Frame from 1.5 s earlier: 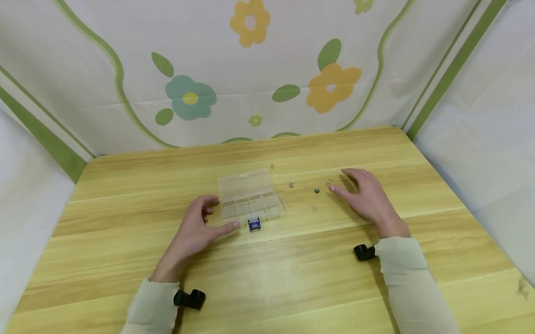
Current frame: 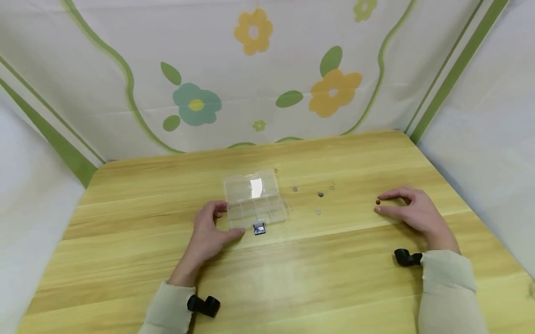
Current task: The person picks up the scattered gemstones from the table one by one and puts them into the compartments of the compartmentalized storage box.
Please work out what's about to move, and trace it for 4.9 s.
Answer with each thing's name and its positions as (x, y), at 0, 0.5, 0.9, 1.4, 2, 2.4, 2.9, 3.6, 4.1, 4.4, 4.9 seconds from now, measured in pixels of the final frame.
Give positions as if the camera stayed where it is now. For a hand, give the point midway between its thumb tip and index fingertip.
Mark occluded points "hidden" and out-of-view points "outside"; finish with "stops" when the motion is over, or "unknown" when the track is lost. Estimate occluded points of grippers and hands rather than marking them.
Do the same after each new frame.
dark red gemstone: (378, 201) (380, 205) (376, 205) (376, 191) (345, 189) (327, 188) (304, 193) (278, 205) stops
right hand: (380, 205) (379, 206) (379, 202) (378, 192) (348, 190) (329, 190) (305, 195) (279, 207) (277, 210) stops

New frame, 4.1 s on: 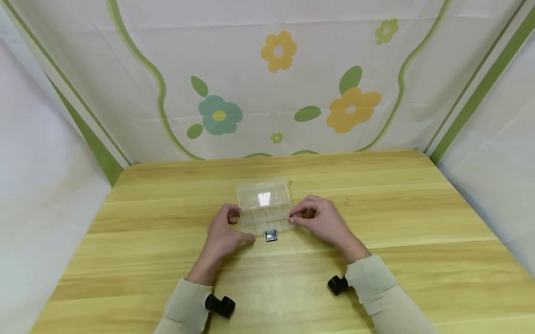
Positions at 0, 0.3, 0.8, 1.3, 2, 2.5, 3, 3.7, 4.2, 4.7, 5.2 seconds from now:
right hand: (290, 219) (289, 221) (289, 220) (289, 221) (294, 217) (330, 197) (357, 194) (357, 199) (356, 199) stops

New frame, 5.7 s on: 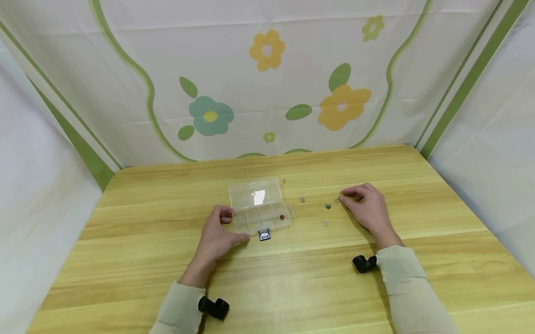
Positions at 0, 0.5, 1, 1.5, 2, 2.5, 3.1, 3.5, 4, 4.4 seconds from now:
yellow gemstone: (340, 196) (341, 195) (341, 195) (322, 191) (290, 198) (276, 204) (277, 205) (278, 205) (278, 210) (278, 210)
right hand: (344, 197) (345, 197) (346, 195) (325, 192) (291, 199) (277, 206) (278, 207) (278, 206) (279, 205) (284, 203)

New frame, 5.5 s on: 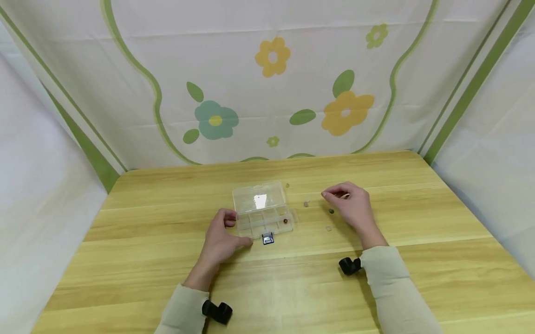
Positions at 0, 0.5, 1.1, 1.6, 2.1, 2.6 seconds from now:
clear gemstone: hidden hidden (340, 206) (339, 206) (328, 202) (308, 203)
right hand: (326, 194) (339, 198) (341, 207) (341, 207) (330, 204) (309, 206)

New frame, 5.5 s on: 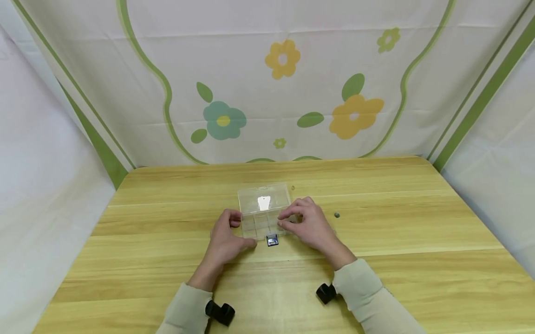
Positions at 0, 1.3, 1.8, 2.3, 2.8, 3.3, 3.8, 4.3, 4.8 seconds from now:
right hand: (279, 223) (333, 204) (337, 207) (338, 211) (337, 213) (338, 212) (338, 212) (337, 211) (333, 207)

